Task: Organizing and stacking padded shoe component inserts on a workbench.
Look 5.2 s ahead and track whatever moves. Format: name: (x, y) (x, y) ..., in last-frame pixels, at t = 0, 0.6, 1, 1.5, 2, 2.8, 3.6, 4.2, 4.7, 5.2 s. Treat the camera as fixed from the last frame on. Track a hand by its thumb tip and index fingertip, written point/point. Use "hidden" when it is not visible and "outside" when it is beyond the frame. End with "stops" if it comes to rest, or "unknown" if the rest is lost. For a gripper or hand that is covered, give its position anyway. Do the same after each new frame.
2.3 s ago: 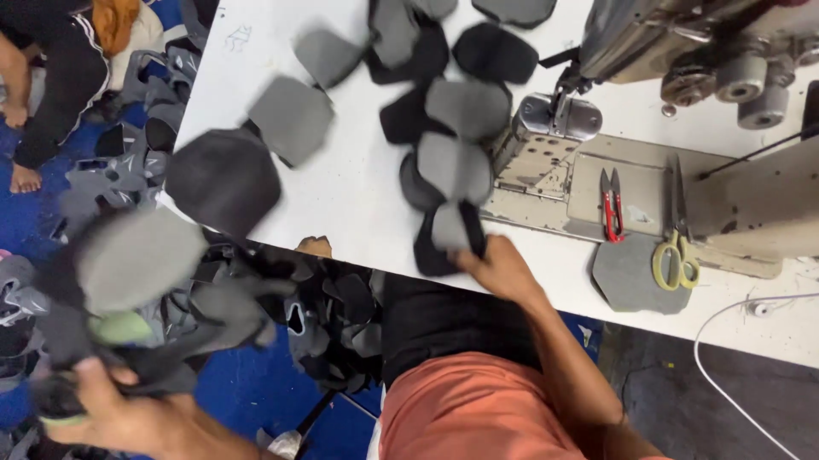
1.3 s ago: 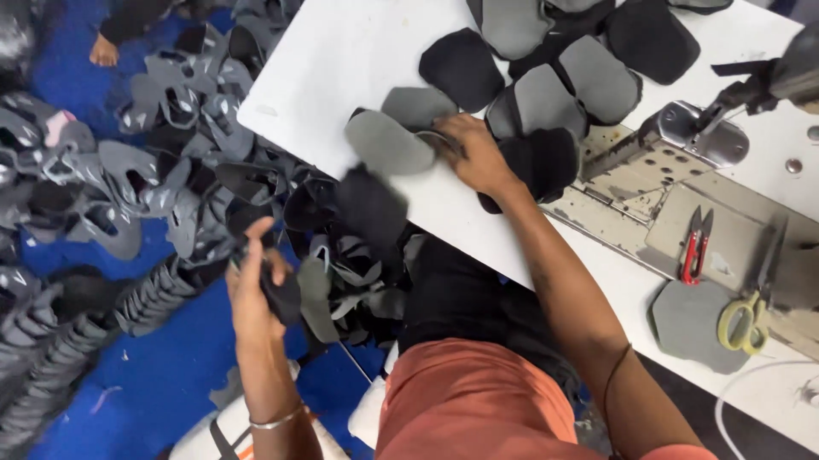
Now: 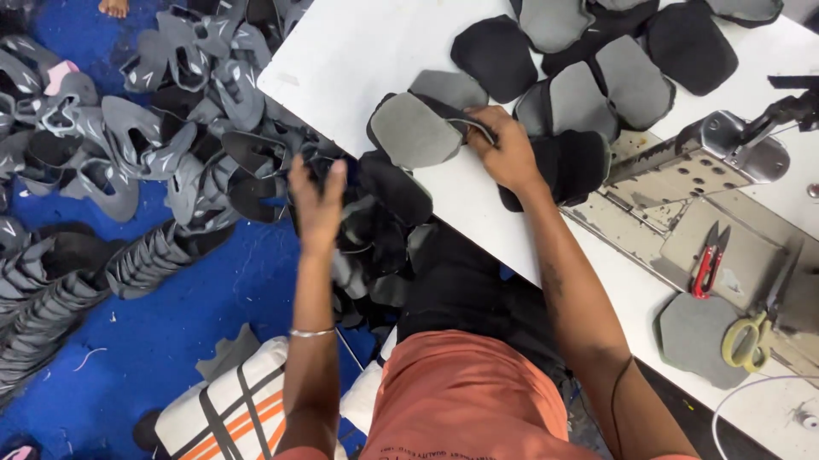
chain of stitched grey and black padded inserts: (442, 115) (457, 122) (490, 136) (519, 137) (491, 114) (493, 150) (503, 124) (379, 155) (360, 149) (370, 136)
left hand: (339, 167)/(298, 155) (356, 240)/(347, 221) (360, 237)/(338, 215) (461, 173)/(470, 152) (358, 276)/(357, 250) (320, 262)/(329, 237) (419, 150)/(426, 122) (187, 282)/(189, 264) unknown
right hand: (471, 136)/(466, 120) (452, 194)/(447, 149) (416, 199)/(431, 195) (401, 296)/(409, 277) (452, 138)/(504, 94) (371, 274)/(385, 268) (387, 317)/(397, 311) (514, 163)/(525, 135) (488, 128)/(531, 77) (467, 37)/outside

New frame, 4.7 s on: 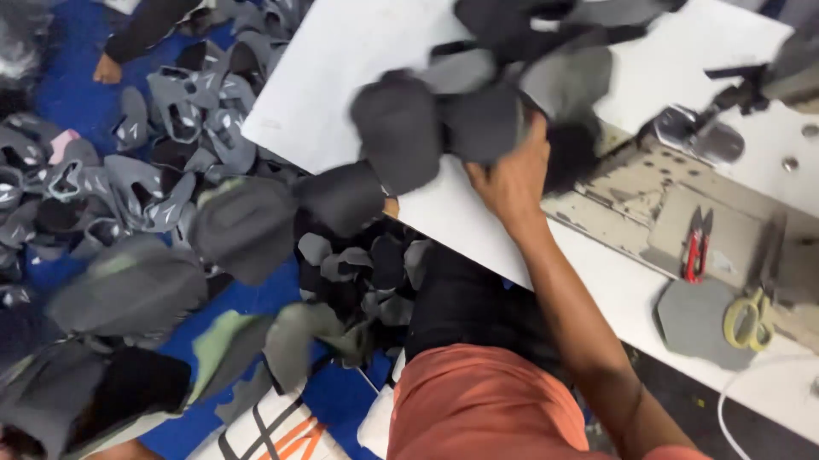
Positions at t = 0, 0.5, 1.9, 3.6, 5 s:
chain of stitched grey and black padded inserts: (346, 194) (352, 182) (424, 200) (416, 168) (378, 120)
right hand: (465, 157)/(497, 108) (432, 77)/(450, 39) (377, 334)/(390, 265) (652, 233)/(655, 246) (638, 8)/(638, 20)

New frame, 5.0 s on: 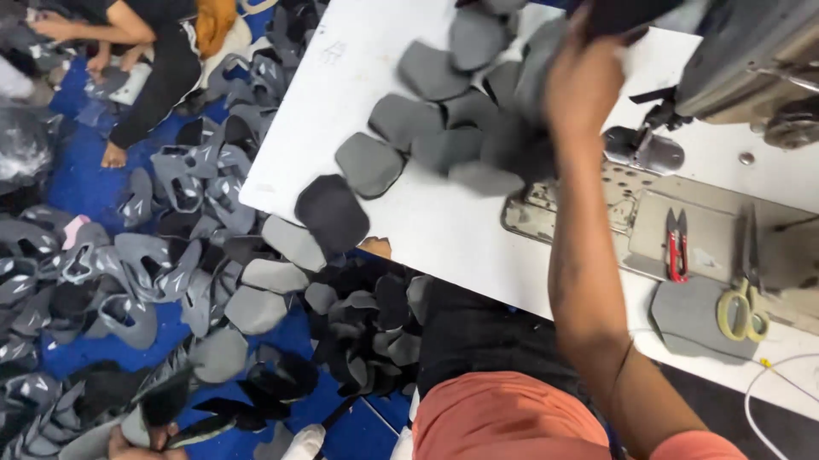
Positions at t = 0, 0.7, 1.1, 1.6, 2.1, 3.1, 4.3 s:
chain of stitched grey and black padded inserts: (369, 166) (333, 240) (338, 240) (342, 237) (361, 272) (395, 224) (420, 168)
right hand: (579, 36)/(583, 45) (468, 267)/(475, 240) (375, 328)/(352, 372) (399, 431)/(387, 434) outside (355, 297)/(354, 294) (421, 231)/(431, 197)

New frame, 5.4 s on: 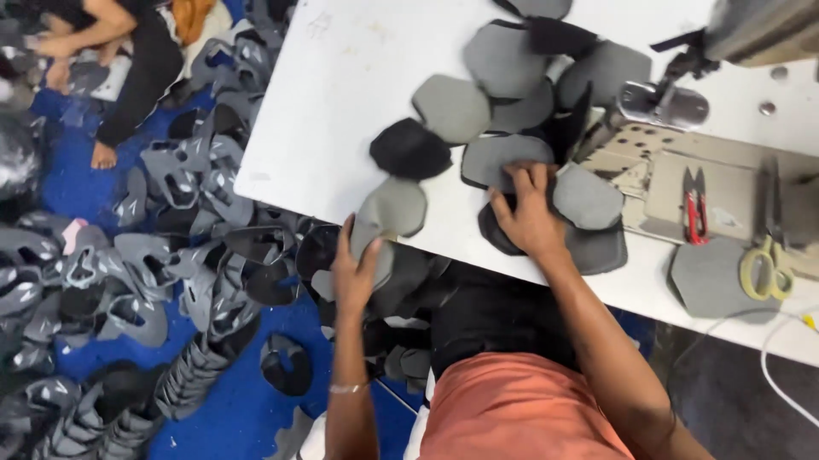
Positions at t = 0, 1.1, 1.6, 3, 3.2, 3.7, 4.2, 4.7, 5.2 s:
chain of stitched grey and black padded inserts: (416, 151) (493, 141) (463, 167) (495, 184) (487, 213) (442, 190) (459, 177) (464, 148) (502, 152)
left hand: (380, 239)/(345, 214) (416, 194)/(382, 180) (381, 224)/(347, 227) (460, 261)/(428, 240) (364, 268)/(360, 264) (368, 301)/(365, 297) (423, 205)/(390, 165) (447, 273)/(436, 259) (499, 184)/(491, 137)
right hand: (494, 190)/(509, 167) (506, 181)/(515, 162) (495, 191)/(509, 166) (487, 220)/(483, 202) (464, 307)/(456, 293) (394, 241)/(410, 179) (410, 288)/(411, 278) (426, 204)/(454, 143) (410, 288)/(417, 282)

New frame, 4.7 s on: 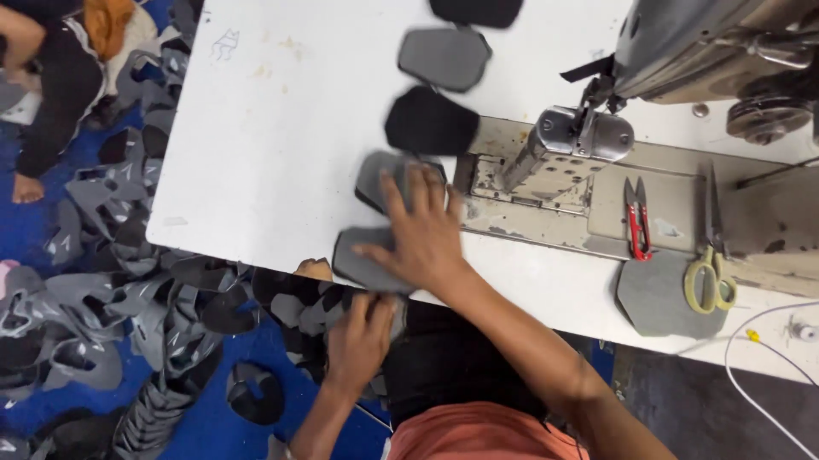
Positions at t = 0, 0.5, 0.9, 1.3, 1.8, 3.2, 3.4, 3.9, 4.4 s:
chain of stitched grey and black padded inserts: (399, 185) (439, 186) (435, 164) (420, 176) (442, 144) (438, 145) (457, 137) (432, 172) (434, 176)
left hand: (398, 312)/(385, 299) (435, 227)/(421, 180) (411, 315)/(400, 311) (391, 263)/(372, 249) (407, 283)/(402, 275) (405, 360)/(390, 323) (445, 182)/(428, 142) (421, 239)/(412, 221) (386, 278)/(366, 244)
right hand: (361, 255)/(384, 189) (360, 332)/(367, 324) (381, 215)/(421, 151) (370, 305)/(367, 284) (402, 231)/(430, 171) (392, 228)/(395, 217) (390, 286)/(394, 279) (410, 373)/(406, 352) (371, 268)/(379, 249)

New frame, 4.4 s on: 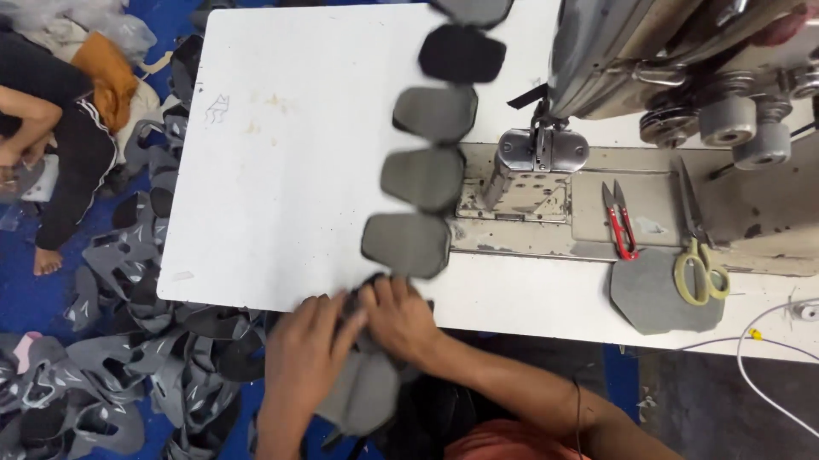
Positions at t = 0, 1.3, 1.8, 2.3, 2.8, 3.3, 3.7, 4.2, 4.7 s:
chain of stitched grey and black padded inserts: (412, 217) (419, 184) (414, 243) (407, 248) (409, 251) (374, 214) (391, 208) (387, 194) (407, 187)
left hand: (376, 322)/(354, 293) (425, 182)/(404, 146) (446, 187)/(425, 168) unknown
right hand: (366, 312)/(371, 293) (384, 310)/(387, 295) (383, 323)/(388, 306) (375, 324)/(379, 302) (380, 334)/(383, 311) (361, 276)/(378, 226) (368, 325)/(366, 308) (364, 265)/(385, 225) (371, 329)/(371, 319)

